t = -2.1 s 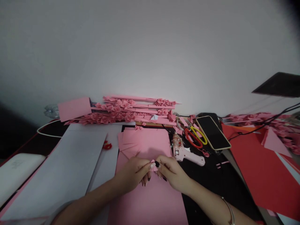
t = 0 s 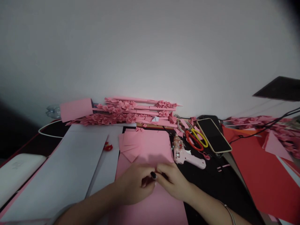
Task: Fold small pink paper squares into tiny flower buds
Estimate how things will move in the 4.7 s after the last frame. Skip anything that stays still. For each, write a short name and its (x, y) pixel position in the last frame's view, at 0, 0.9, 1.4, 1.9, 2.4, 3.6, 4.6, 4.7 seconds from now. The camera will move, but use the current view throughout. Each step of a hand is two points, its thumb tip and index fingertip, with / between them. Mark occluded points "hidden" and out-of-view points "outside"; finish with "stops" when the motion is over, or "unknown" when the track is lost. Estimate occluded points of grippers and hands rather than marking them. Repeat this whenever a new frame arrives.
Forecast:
small folded pink paper piece: hidden (154, 163) (153, 161) (153, 163) (153, 162) (154, 163) (149, 160) (149, 160)
left hand: (150, 182)/(148, 185) (153, 160)/(155, 163) (150, 161)/(155, 166) (153, 164)/(156, 169) (152, 164)/(156, 167) (156, 163)/(159, 163) (153, 157)/(153, 159) (154, 158)/(154, 159)
right hand: (153, 173)/(162, 181) (159, 162)/(162, 174) (161, 162)/(158, 157) (158, 165)/(155, 161) (159, 167)/(154, 161) (160, 162)/(154, 160) (158, 171)/(150, 153) (158, 172)/(150, 153)

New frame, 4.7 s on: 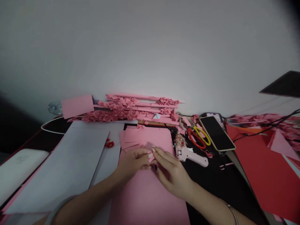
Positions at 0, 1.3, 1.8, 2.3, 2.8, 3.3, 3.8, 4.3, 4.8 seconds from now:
small folded pink paper piece: (151, 157) (156, 168) (158, 165) (157, 163) (157, 161) (156, 161) (155, 162) (156, 159) (155, 165)
left hand: (155, 155)/(155, 157) (159, 169)/(157, 161) (158, 166)/(155, 158) (155, 162)/(154, 161) (154, 160)/(158, 156) (154, 162)/(159, 158) (151, 163)/(154, 161) (154, 162)/(156, 159) (156, 157)/(152, 175)
right hand: (160, 169)/(151, 150) (159, 164)/(164, 174) (160, 159)/(166, 170) (161, 160)/(167, 170) (160, 163)/(164, 170) (160, 166)/(163, 172) (159, 167)/(163, 173) (161, 160)/(161, 168) (159, 165)/(161, 173)

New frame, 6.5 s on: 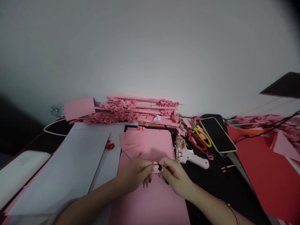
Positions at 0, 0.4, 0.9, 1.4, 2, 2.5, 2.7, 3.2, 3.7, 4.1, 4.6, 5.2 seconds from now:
small folded pink paper piece: (157, 167) (157, 165) (157, 165) (157, 165) (157, 162) (157, 162) (156, 162) (156, 163) (156, 165) stops
left hand: (159, 166)/(150, 180) (157, 162)/(153, 176) (158, 165)/(157, 174) (159, 164)/(158, 174) (156, 162)/(159, 172) (157, 163)/(161, 170) (157, 163)/(159, 171) (157, 164)/(160, 168) (159, 164)/(159, 171) (159, 168)/(157, 175) stops
right hand: (158, 166)/(161, 176) (159, 162)/(162, 173) (160, 163)/(163, 174) (160, 163)/(166, 173) (157, 166)/(161, 165) (157, 164)/(162, 165) (158, 164)/(161, 165) (159, 161)/(162, 165) (161, 160)/(163, 165) (161, 161)/(163, 167) stops

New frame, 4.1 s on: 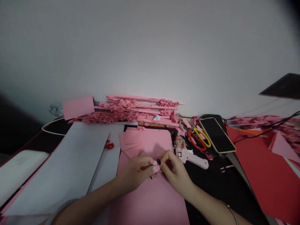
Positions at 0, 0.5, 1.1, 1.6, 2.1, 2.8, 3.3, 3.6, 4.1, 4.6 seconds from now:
left hand: (158, 168)/(157, 175) (159, 168)/(157, 175) (160, 169)/(159, 175) (159, 166)/(157, 172) (159, 167)/(159, 173) (156, 165)/(157, 175) (156, 163)/(158, 169) (157, 163)/(157, 170) (159, 160)/(156, 171) (157, 159)/(154, 170)
right hand: (161, 161)/(163, 167) (160, 162)/(163, 168) (159, 162)/(163, 168) (157, 163)/(163, 171) (160, 163)/(162, 172) (164, 156)/(163, 159) (161, 160)/(162, 163) (162, 161)/(164, 167) (162, 165)/(165, 173) (161, 167)/(162, 176)

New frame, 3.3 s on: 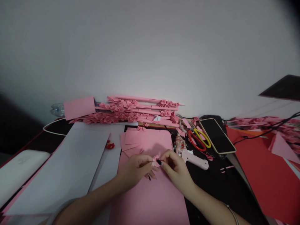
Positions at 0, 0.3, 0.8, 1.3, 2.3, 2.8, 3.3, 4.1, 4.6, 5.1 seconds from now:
right hand: (161, 160)/(162, 163) (161, 162)/(164, 168) (162, 165)/(165, 174) (161, 167)/(162, 176) (162, 159)/(165, 168) (162, 164)/(165, 175) (161, 164)/(164, 174) (162, 161)/(162, 167) (161, 163)/(154, 164) (160, 165)/(154, 167)

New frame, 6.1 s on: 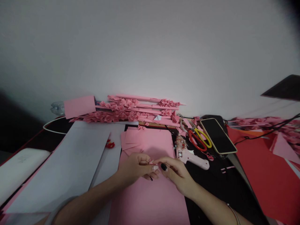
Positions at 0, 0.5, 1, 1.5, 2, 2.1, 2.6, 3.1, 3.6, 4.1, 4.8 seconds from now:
small folded pink paper piece: (153, 163) (152, 163) (154, 169) (153, 172) (154, 169) (153, 170) (157, 173) (156, 160) (155, 161) stops
left hand: (159, 168)/(154, 170) (158, 170)/(156, 173) (157, 177)/(156, 180) (159, 183)/(155, 183) (155, 173)/(152, 178) (153, 176)/(151, 181) (157, 180)/(156, 181) (156, 161)/(159, 165) (156, 160)/(157, 169) (157, 158)/(155, 168) (158, 157)/(156, 169)
right hand: (162, 167)/(152, 166) (166, 165)/(158, 177) (157, 171)/(162, 177) (158, 173)/(164, 182) (160, 169)/(162, 176) (159, 173)/(160, 179) (161, 169)/(164, 178) (161, 162)/(161, 172) (164, 162)/(157, 154) (162, 163)/(152, 156) (162, 164)/(155, 159)

